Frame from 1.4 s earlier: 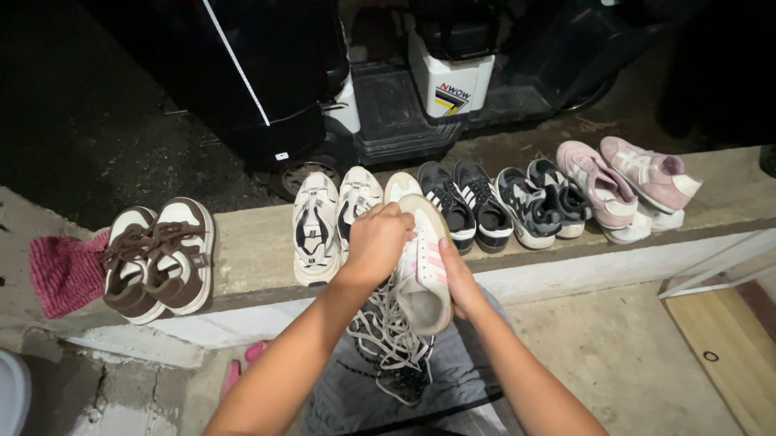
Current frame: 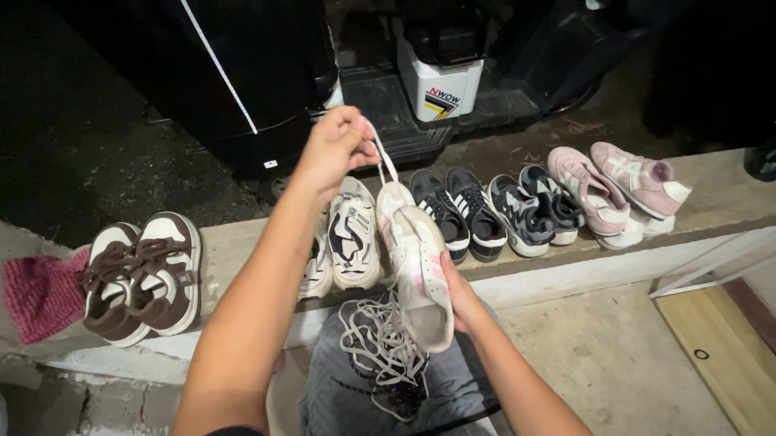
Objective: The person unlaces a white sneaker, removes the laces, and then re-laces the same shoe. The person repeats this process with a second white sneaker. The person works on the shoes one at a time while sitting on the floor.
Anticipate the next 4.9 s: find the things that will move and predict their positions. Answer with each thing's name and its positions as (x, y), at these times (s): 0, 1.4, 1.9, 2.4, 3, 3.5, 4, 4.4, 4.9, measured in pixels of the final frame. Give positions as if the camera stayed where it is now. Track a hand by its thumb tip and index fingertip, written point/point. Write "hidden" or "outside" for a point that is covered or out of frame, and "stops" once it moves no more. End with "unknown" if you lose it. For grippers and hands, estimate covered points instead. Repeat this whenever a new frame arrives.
white sneaker with pink stripes: (422, 279) (425, 286) (421, 286) (416, 271) (418, 261) (422, 262) (415, 262) (409, 260) (425, 254)
white shoelace: (381, 155) (406, 216) (393, 220) (395, 196) (398, 210) (396, 220) (395, 228) (400, 232) (393, 225)
left hand: (368, 130)/(369, 128) (425, 216)/(411, 217) (412, 218)/(384, 226) (407, 182)/(400, 192) (418, 219)/(396, 209) (419, 235)/(417, 228) (413, 229)/(407, 223) (404, 230)/(402, 221) (405, 225)/(395, 219)
right hand: (446, 253)/(419, 260) (447, 257)/(418, 262) (446, 262)/(417, 266) (441, 245)/(414, 253) (443, 240)/(418, 241) (439, 242)/(428, 230) (436, 239)/(420, 233) (420, 241)/(414, 230) (452, 234)/(424, 233)

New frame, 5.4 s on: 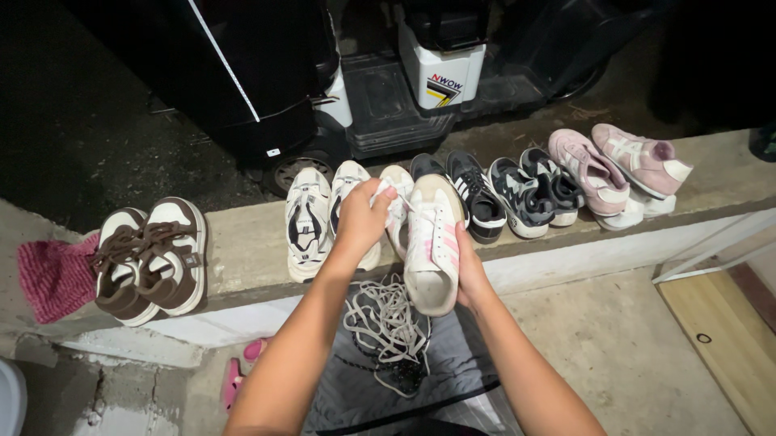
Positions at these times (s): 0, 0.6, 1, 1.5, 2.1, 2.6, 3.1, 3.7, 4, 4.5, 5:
white sneaker with pink stripes: (433, 245) (416, 254) (436, 249) (442, 248) (437, 248) (379, 213) (387, 198) (352, 211) (330, 211) (384, 193) (389, 206)
white shoelace: (390, 200) (373, 199) (382, 211) (381, 287) (396, 323) stops
white sneaker with pink stripes: (396, 208) (396, 208) (396, 208) (396, 208) (396, 208) hidden hidden (359, 207) (351, 218) stops
chunky white and navy sneaker: (308, 224) (308, 224) (308, 224) (308, 224) (308, 224) (308, 224) (308, 224) (308, 224) (245, 228) stops
chunky white and navy sneaker: (347, 200) (347, 200) (347, 200) (347, 200) (347, 200) (347, 200) (347, 200) (347, 200) (288, 212) (298, 225) (298, 225)
left hand: (394, 189)/(385, 185) (346, 177)/(355, 178) (394, 205)/(398, 210) (393, 299)/(393, 296) (394, 276)/(392, 275) (364, 225)/(355, 213) (372, 207)/(361, 200) (336, 213)/(331, 212) (313, 213)/(310, 214) (369, 190)/(370, 200) (389, 218)/(382, 203)
right hand: (461, 223)/(433, 225) (443, 232)/(418, 236) (463, 230)/(434, 229) (468, 230)/(438, 229) (463, 228)/(431, 229) (405, 205)/(403, 201) (396, 226)/(409, 198) (376, 222)/(369, 200) (376, 224)/(362, 203) (407, 224)/(404, 200) (401, 229)/(402, 217)

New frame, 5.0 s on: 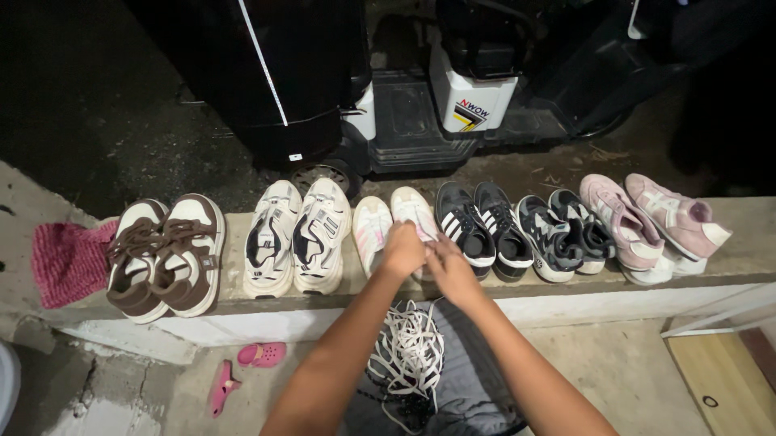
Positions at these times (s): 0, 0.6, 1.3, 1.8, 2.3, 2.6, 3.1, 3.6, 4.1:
brown and white sneaker: (137, 259) (137, 259) (137, 259) (137, 259) (136, 266) (140, 260) (130, 256) (249, 183) (394, 208)
brown and white sneaker: (188, 254) (188, 254) (188, 254) (188, 254) (189, 250) (196, 247) (185, 242) (312, 176) (446, 204)
left hand: (414, 238)/(408, 222) (387, 258)/(369, 228) (290, 227)/(260, 214) (256, 230)/(230, 214) (160, 294)/(161, 260) (161, 300)/(169, 259) (156, 300)/(159, 279) (289, 248)/(286, 228) (424, 250)/(428, 232)
right hand: (428, 252)/(429, 240) (422, 277)/(424, 262) (321, 270)/(328, 232) (275, 273)/(283, 229) (191, 316)/(171, 283) (192, 313)/(176, 296) (196, 310)/(174, 298) (327, 267)/(308, 253) (453, 274)/(447, 251)

